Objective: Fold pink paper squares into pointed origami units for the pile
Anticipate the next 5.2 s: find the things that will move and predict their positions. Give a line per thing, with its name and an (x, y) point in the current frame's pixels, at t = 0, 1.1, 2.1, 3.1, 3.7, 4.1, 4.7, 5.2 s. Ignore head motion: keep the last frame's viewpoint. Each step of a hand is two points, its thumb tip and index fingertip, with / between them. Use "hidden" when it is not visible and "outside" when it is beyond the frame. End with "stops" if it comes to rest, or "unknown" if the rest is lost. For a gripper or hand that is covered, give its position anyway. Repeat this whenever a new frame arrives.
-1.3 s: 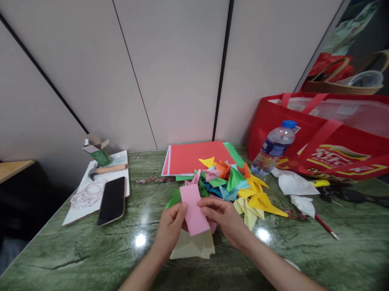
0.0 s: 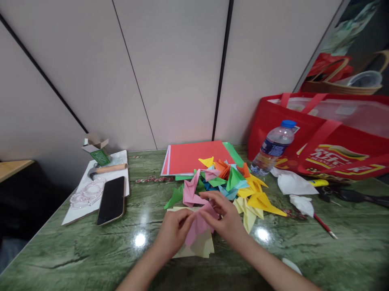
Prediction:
pink paper sheet: (199, 224) (199, 218) (195, 209) (205, 211) (204, 260) (224, 289) outside outside
red pencil: (323, 225) (323, 225) (323, 225) (318, 212) (312, 222) (306, 232) (305, 210) (352, 264)
pale yellow origami unit: (250, 214) (250, 214) (250, 214) (250, 214) (250, 214) (250, 214) (247, 210) (268, 225)
left hand: (196, 215)/(199, 226) (191, 217)/(197, 219) (186, 203)/(185, 206) (191, 212)/(195, 208) (193, 229)/(201, 238) (223, 249)/(228, 259) (252, 253)/(249, 250) (260, 273)/(263, 273)
right hand: (202, 211)/(199, 197) (204, 210)/(199, 212) (208, 201)/(206, 202) (318, 223)/(321, 221) unknown

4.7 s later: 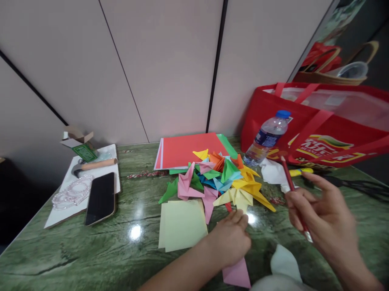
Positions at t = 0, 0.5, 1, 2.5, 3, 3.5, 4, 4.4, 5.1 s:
red pencil: (295, 198) (333, 244) (315, 229) (308, 231) (310, 230) (310, 232) (315, 234) (310, 231) (313, 231)
pale yellow origami unit: (243, 201) (262, 215) stops
left hand: (246, 241)/(242, 238) (253, 259)/(255, 258) (253, 251)/(252, 252) (255, 254)/(252, 252) (255, 254)/(252, 251) (255, 254)/(252, 251) (254, 253)/(255, 255) (255, 253)/(252, 251) unknown
right hand: (293, 194)/(297, 179) (303, 220)/(283, 236) (264, 218)/(276, 232) (265, 219)/(272, 232) (266, 218)/(273, 231) (266, 220)/(273, 233) (268, 219)/(272, 228) (266, 220)/(271, 230) (271, 217)/(277, 235)

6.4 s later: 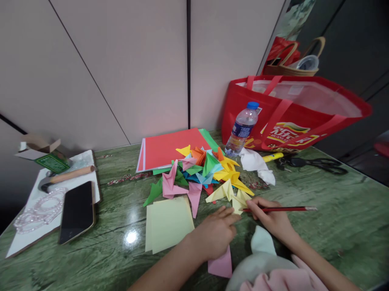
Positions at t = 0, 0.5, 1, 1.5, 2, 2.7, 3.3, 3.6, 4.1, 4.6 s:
red pencil: (281, 209) (280, 209) (277, 203) stops

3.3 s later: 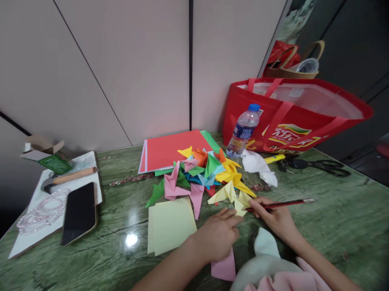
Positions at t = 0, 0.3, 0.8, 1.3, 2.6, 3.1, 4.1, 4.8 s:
red pencil: (279, 205) (280, 205) (280, 204) (279, 204) (287, 206) (290, 212) (282, 208) (295, 215)
right hand: (251, 202)/(254, 214) (251, 202)/(254, 214) (251, 202)/(255, 215) (251, 202)/(256, 216) (256, 202)/(258, 214) (254, 198)/(251, 202) (250, 200)/(256, 211) (260, 206)/(260, 220)

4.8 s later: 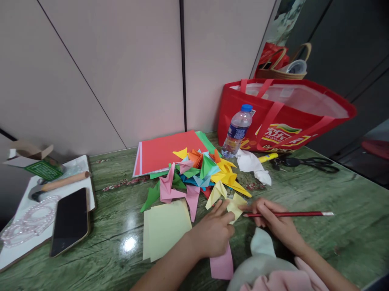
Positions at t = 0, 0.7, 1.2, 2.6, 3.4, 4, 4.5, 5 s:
red pencil: (288, 214) (276, 213) stops
right hand: (255, 206)/(255, 220) (241, 203)/(245, 210) stops

